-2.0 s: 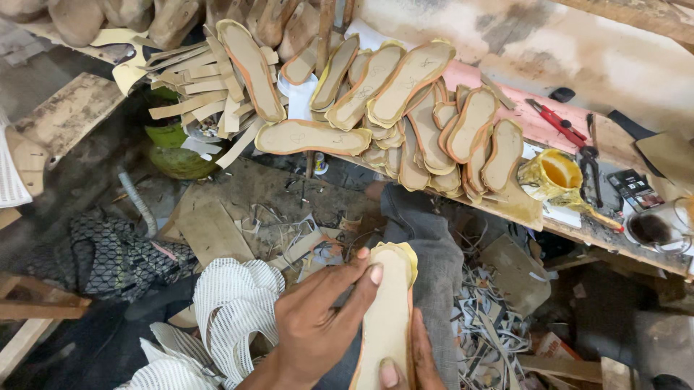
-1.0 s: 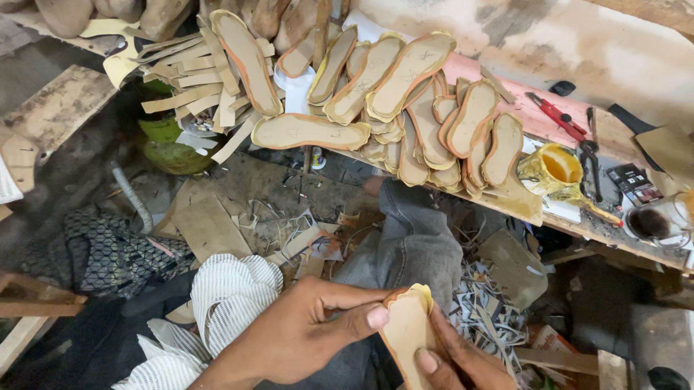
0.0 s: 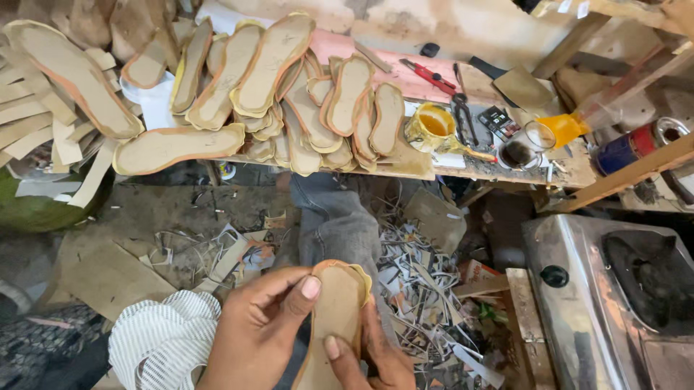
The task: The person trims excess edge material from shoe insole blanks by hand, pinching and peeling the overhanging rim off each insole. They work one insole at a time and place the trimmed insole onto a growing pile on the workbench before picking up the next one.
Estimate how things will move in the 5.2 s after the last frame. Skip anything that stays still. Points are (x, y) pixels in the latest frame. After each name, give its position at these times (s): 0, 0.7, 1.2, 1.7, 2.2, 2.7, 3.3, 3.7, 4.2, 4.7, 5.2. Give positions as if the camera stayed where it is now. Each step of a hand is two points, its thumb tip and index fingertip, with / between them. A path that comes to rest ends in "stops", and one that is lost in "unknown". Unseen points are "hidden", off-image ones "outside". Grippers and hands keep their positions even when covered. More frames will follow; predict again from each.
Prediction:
tan insole with orange rim: (332, 336) (332, 315) (316, 306) (273, 302) (221, 313) (246, 326) (292, 323) (317, 337) (301, 328) (283, 329) (227, 325)
left hand: (315, 284)/(328, 280) (315, 286)/(315, 262) (305, 288)/(311, 258) (317, 322)/(358, 281) (284, 336)/(318, 293) (303, 314)/(313, 285) (314, 305)/(316, 278) (325, 301)/(321, 272) (320, 299)/(327, 255) (316, 311)/(330, 273) (290, 316)/(318, 282)
right hand: (340, 339)/(369, 292) (347, 344)/(358, 300) (366, 313)/(370, 312) (370, 326)/(345, 324) (335, 321)/(328, 337) (339, 313)/(325, 323) (348, 303)/(330, 308) (354, 291)/(336, 303) (359, 310)/(343, 295) (349, 320)/(332, 328) (328, 317)/(330, 319)

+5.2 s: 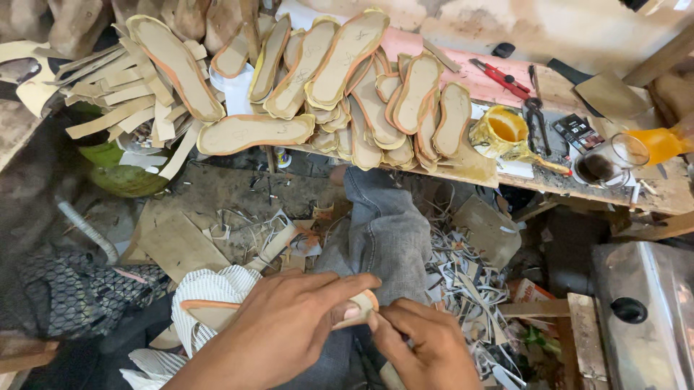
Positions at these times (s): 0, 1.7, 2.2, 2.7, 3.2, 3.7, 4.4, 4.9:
tan insole with orange rim: (276, 311) outside hidden hidden hidden hidden hidden hidden
tan insole marked 8: (256, 133) (256, 133) (256, 133) (246, 130) (239, 167) (361, 294) (355, 310) (329, 327)
right hand: (375, 320)/(376, 323) outside unknown

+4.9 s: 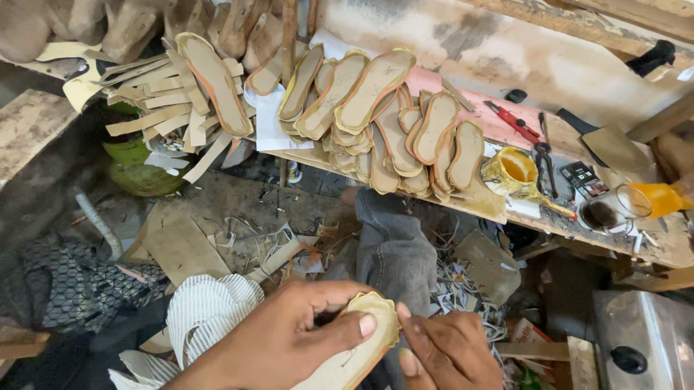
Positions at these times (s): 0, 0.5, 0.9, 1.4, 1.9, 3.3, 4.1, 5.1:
tan insole marked 8: (349, 352) (349, 365) (371, 353) (376, 157) (251, 267) (286, 200) (243, 250) (288, 215)
left hand: (370, 329)/(391, 321) (374, 346)/(397, 311) (385, 328)/(401, 296) (334, 252)/(306, 230) (377, 304)/(347, 268) (355, 273)/(352, 252) (358, 277)/(360, 266) (352, 288)/(352, 280)
right hand: (404, 353)/(406, 315) (403, 343)/(385, 355) (419, 337)/(388, 322) (437, 316)/(436, 292) (394, 335)/(426, 297) (397, 281)/(381, 294) (398, 301)/(384, 284) (382, 310)/(371, 325)

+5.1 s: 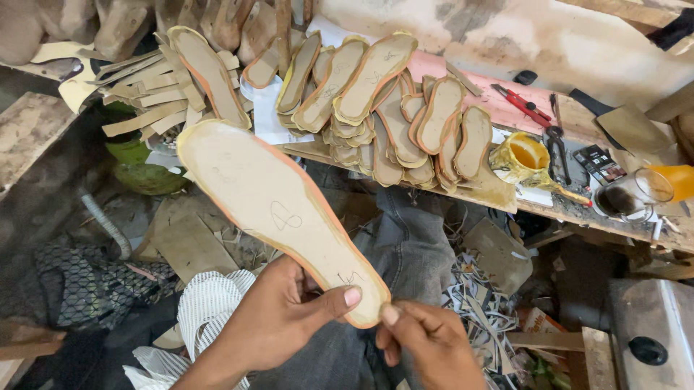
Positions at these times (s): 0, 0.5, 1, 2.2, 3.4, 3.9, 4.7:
tan insole marked 8: (284, 217) (329, 272) (369, 333) (397, 331) (383, 333) (318, 319) (357, 274)
left hand: (352, 293)/(352, 283) (295, 238)/(329, 193) (383, 305)/(384, 285) (338, 265)/(362, 270) (338, 286)/(366, 297) (339, 267)/(355, 258) (335, 311)/(346, 297)
right hand: (386, 312)/(375, 328) (383, 336)/(367, 334) (394, 324)/(424, 277) (411, 334)/(420, 288) (395, 335)/(408, 291) (376, 296)/(366, 274) (403, 298)/(399, 268)

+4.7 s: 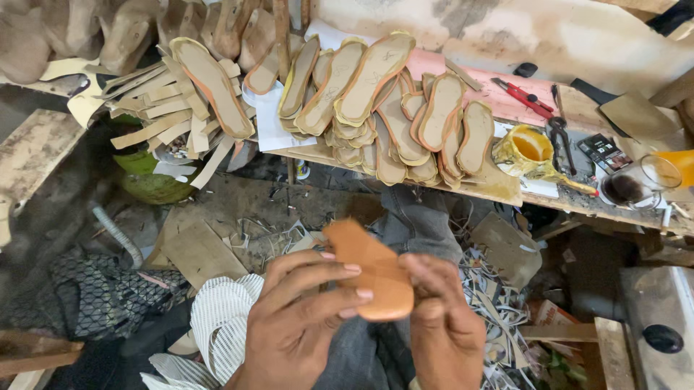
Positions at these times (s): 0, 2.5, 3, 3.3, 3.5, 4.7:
small tan insole with orange rim: (439, 110) (439, 110) (439, 110) (439, 110) (439, 110) (459, 94)

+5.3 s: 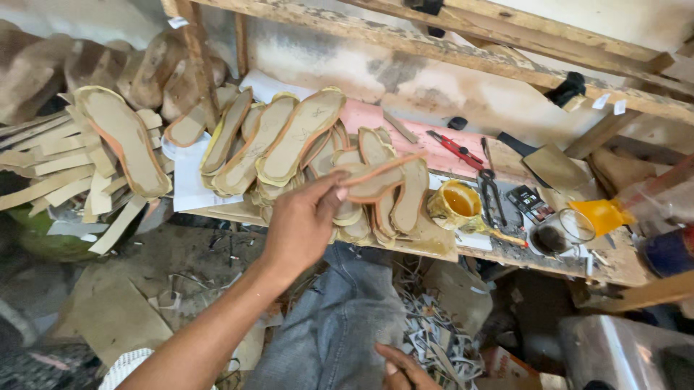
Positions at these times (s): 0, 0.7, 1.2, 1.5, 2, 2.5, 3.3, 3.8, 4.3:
small tan insole with orange rim: (380, 177) (384, 201) stops
large tan insole with yellow-orange rim: (301, 135) (301, 135) (297, 130) (325, 137) (360, 168) stops
tan insole with yellow rim: (255, 144) (255, 144) (255, 144) (255, 144) (228, 138) (216, 295) outside outside outside
left hand: (342, 194)/(344, 171) (109, 148)/(77, 141) (231, 122)/(218, 101) (275, 126)/(264, 104) (230, 165)/(229, 146) (185, 292)/(188, 263) outside/(296, 363) outside outside
right hand: (385, 359)/(378, 344) (357, 330)/(355, 311) (354, 340)/(356, 323) (336, 342)/(340, 324) (339, 342)/(342, 325) (376, 338)/(401, 308) outside/(333, 364) outside/(345, 384) outside/(346, 389)

